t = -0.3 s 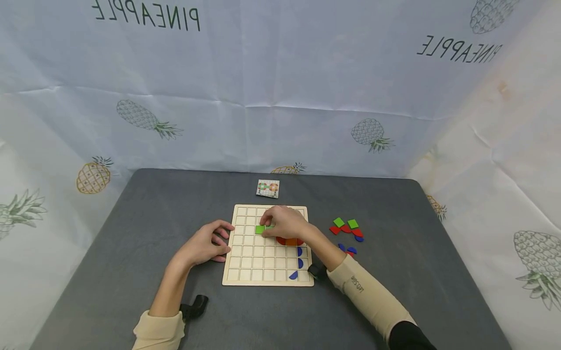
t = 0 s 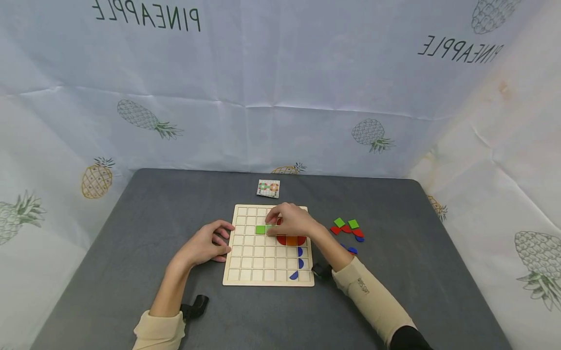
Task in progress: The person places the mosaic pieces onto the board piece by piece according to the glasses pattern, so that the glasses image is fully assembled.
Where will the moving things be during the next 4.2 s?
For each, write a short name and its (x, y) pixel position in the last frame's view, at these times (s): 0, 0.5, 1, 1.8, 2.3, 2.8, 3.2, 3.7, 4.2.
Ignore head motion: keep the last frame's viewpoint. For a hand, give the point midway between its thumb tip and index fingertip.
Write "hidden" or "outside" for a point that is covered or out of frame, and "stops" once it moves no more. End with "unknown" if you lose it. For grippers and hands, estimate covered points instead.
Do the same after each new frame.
red quarter-circle tile: (335, 230) (335, 230) (335, 230) (334, 229) (330, 226) (302, 219) (286, 215) (267, 218) (260, 220)
right hand: (266, 232) (301, 227) (328, 231) (336, 235) (330, 231) (302, 223) (284, 218) (265, 223) (259, 225)

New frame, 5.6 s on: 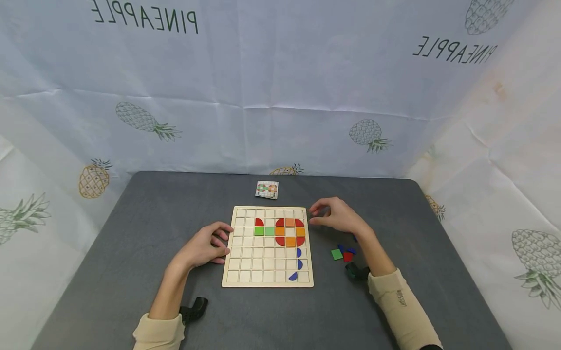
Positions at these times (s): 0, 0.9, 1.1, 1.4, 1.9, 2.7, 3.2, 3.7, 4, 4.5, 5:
green square tile: hidden (337, 222) (338, 222) (339, 222) (338, 222) (307, 217) (281, 214) (258, 218) (251, 219) stops
right hand: (311, 219) (336, 224) (337, 224) (338, 225) (339, 225) (307, 220) (278, 218) (255, 222) (248, 224) (248, 225) (264, 221)

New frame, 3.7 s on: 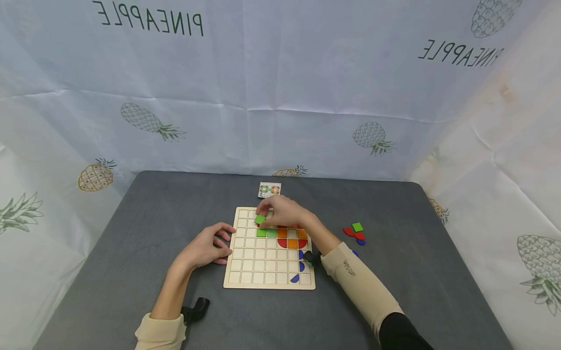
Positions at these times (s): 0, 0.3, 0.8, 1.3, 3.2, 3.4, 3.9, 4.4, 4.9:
red quarter-circle tile: (349, 231) (349, 231) (349, 231) (349, 231) (345, 233) (344, 233) (343, 234) (325, 228) (292, 219)
right hand: (257, 224) (251, 225) (250, 227) (267, 223) (347, 235) (347, 236) (347, 237) (327, 231) (293, 222)

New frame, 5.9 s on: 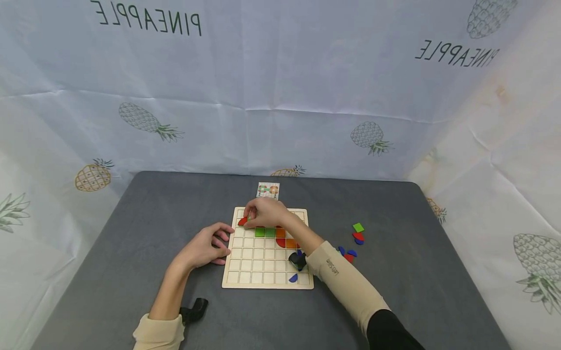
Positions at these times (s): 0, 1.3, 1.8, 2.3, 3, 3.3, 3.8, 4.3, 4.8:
green square tile: (358, 227) (358, 227) (358, 227) (358, 227) (359, 227) (358, 227) (357, 223) (331, 220) (299, 220)
right hand: (243, 225) (264, 219) (298, 225) (338, 229) (362, 231) (363, 231) (361, 228) (335, 225) (300, 224)

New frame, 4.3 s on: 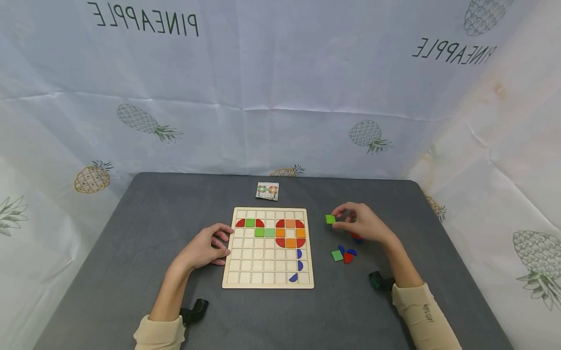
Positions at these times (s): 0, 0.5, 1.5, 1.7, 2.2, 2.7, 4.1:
green square tile: (330, 219) (298, 219) (244, 231) (241, 232) stops
right hand: (334, 224) (299, 224) (245, 234) (242, 236) (239, 237) (254, 235) (348, 239)

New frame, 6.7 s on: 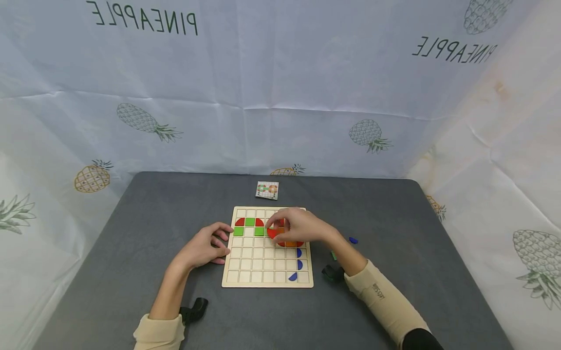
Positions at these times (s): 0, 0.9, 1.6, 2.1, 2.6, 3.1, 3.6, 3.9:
red quarter-circle tile: (273, 233) (238, 241) stops
right hand: (269, 238) (233, 246) (238, 244) (259, 241) (295, 246) (329, 257) (336, 260) (333, 255)

